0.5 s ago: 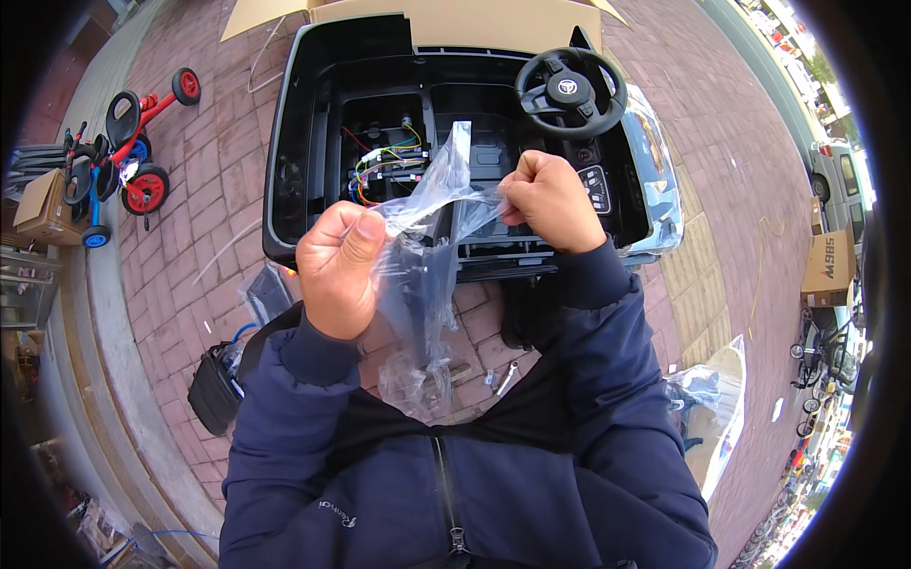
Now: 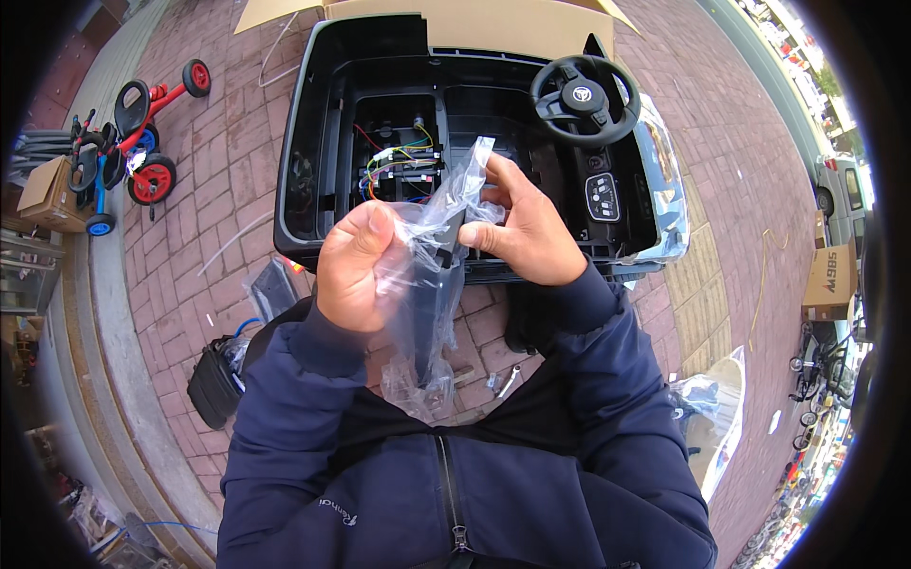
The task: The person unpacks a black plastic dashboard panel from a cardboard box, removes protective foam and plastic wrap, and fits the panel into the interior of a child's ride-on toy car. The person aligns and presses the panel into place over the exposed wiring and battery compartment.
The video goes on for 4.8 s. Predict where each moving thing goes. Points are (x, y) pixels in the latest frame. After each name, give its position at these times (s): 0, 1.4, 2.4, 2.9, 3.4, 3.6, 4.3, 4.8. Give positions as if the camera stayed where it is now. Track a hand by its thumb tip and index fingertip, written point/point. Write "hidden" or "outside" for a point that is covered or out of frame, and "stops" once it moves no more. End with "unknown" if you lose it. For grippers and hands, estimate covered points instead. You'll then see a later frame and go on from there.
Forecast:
black plastic panel: (431, 277) (483, 251) (426, 249) (424, 197) (414, 167) (420, 166) (449, 169) (382, 182)
clear plastic wrapping bag: (431, 253) (444, 266) (418, 259) (415, 195) (459, 159) (464, 162) (455, 167) (606, 135)
left hand: (370, 208)/(391, 236) (388, 268)/(401, 291) (299, 206)/(304, 196) (258, 154)/(277, 163) (217, 149)/(248, 171) (231, 154)/(270, 162) (308, 143)/(338, 159) (207, 151)/(234, 168)
right hand: (463, 231)/(471, 156) (550, 223)/(544, 225) (525, 217)/(530, 201) (592, 150)/(575, 150) (649, 135)/(626, 137) (638, 137)/(618, 135) (438, 293)/(432, 287) (576, 207)/(582, 207)

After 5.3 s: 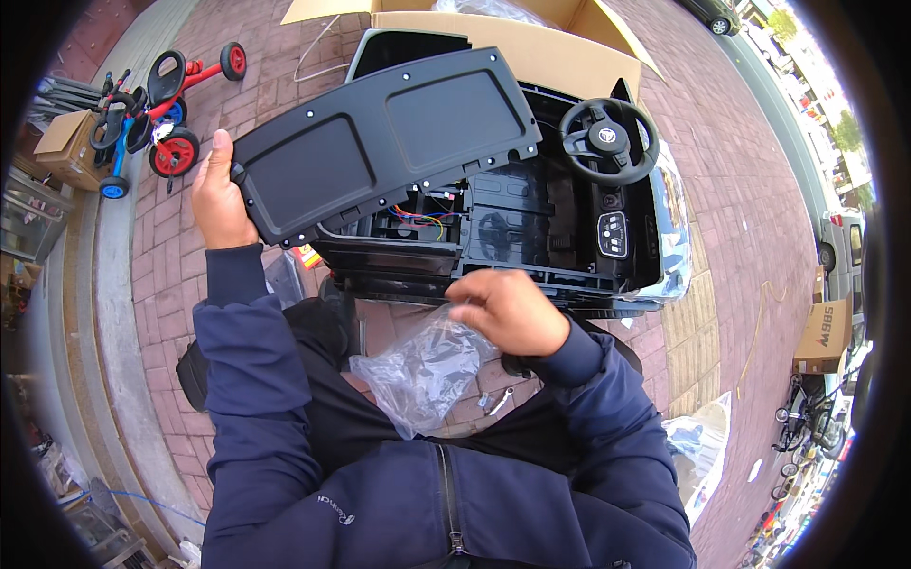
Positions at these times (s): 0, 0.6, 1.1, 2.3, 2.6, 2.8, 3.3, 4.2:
black plastic panel: (377, 142) (519, 206) (539, 197) (531, 213) (503, 210) (501, 234) (540, 51) (520, 68)
clear plastic wrapping bag: (424, 370) (461, 373) stops
left hand: (216, 134)/(242, 138) (528, 353)/(523, 334) (452, 222)/(426, 168) (489, 234)/(467, 182) (462, 207)/(477, 199) (460, 212)/(477, 209) (375, 158)/(386, 156) (475, 54)/(483, 26)
right hand: (459, 322)/(453, 298) (558, 217)/(543, 194) (599, 244)/(596, 213) (574, 219)/(567, 201) (567, 218)/(583, 160) (543, 229)/(539, 195) (566, 53)/(566, 45) (564, 82)/(560, 73)

